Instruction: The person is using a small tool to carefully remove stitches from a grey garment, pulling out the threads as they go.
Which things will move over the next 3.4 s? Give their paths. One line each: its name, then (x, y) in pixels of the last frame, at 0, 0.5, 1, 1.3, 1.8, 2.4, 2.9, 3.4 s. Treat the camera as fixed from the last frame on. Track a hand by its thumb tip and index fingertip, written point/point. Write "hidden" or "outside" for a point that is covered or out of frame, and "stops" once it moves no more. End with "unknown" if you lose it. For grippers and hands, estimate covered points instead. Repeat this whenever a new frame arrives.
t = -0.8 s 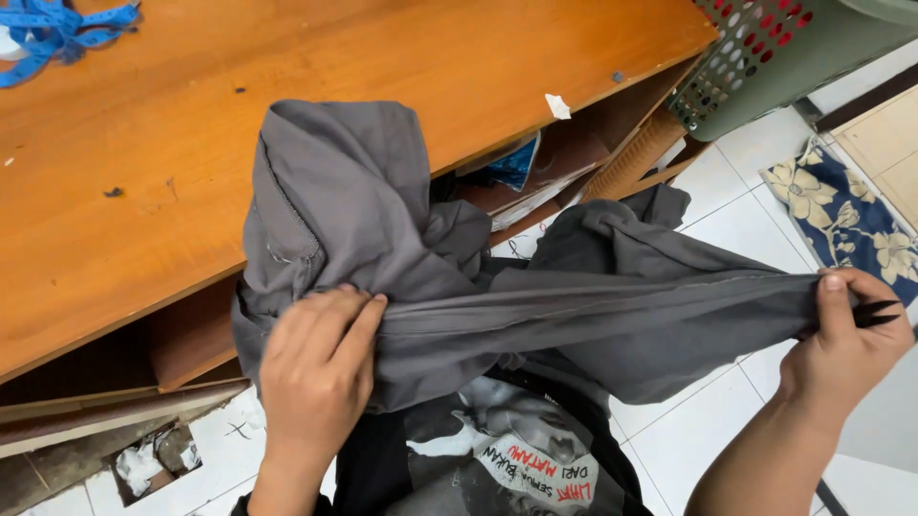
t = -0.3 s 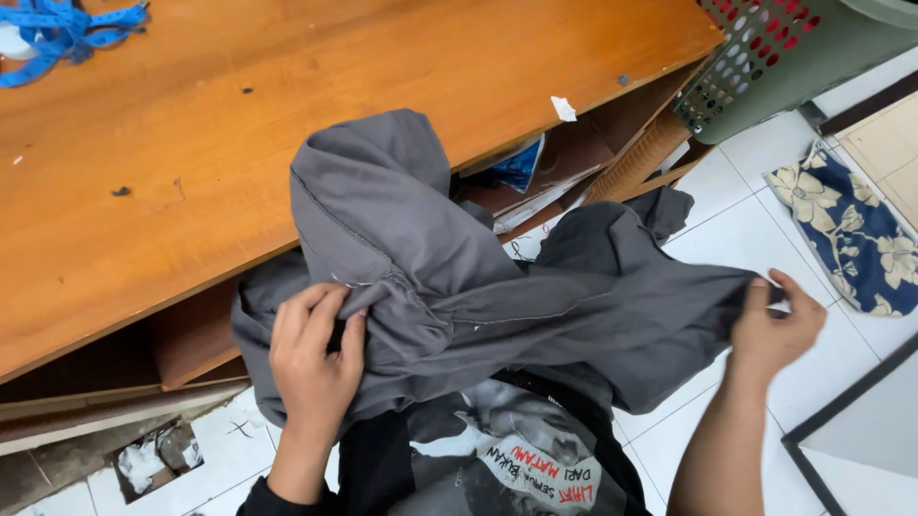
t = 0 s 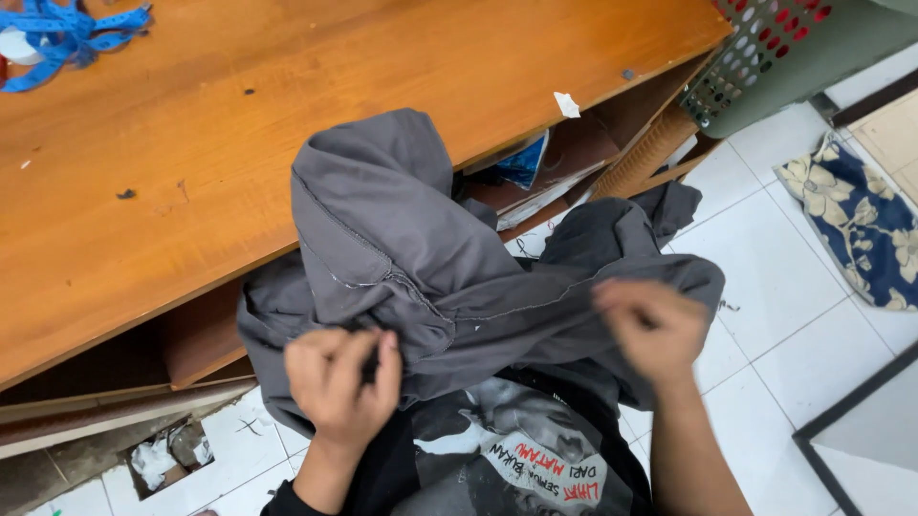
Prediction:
small black thread snips: (644, 318) (499, 341) (536, 350) (707, 301) (609, 335) (585, 276) (665, 264) hidden
left hand: (387, 333)/(374, 336) (439, 350)/(419, 337) (435, 347)/(416, 339) (422, 363)/(410, 340) (409, 382)/(409, 372) (417, 393)/(419, 383) (365, 358)/(365, 361) (394, 394)/(399, 400)
right hand: (611, 294)/(601, 303) (508, 327)/(474, 322) (494, 327)/(500, 325) (689, 269)/(689, 278) (563, 315)/(560, 296) (549, 258)/(546, 275) (631, 243)/(636, 242) (500, 377)/(499, 365)

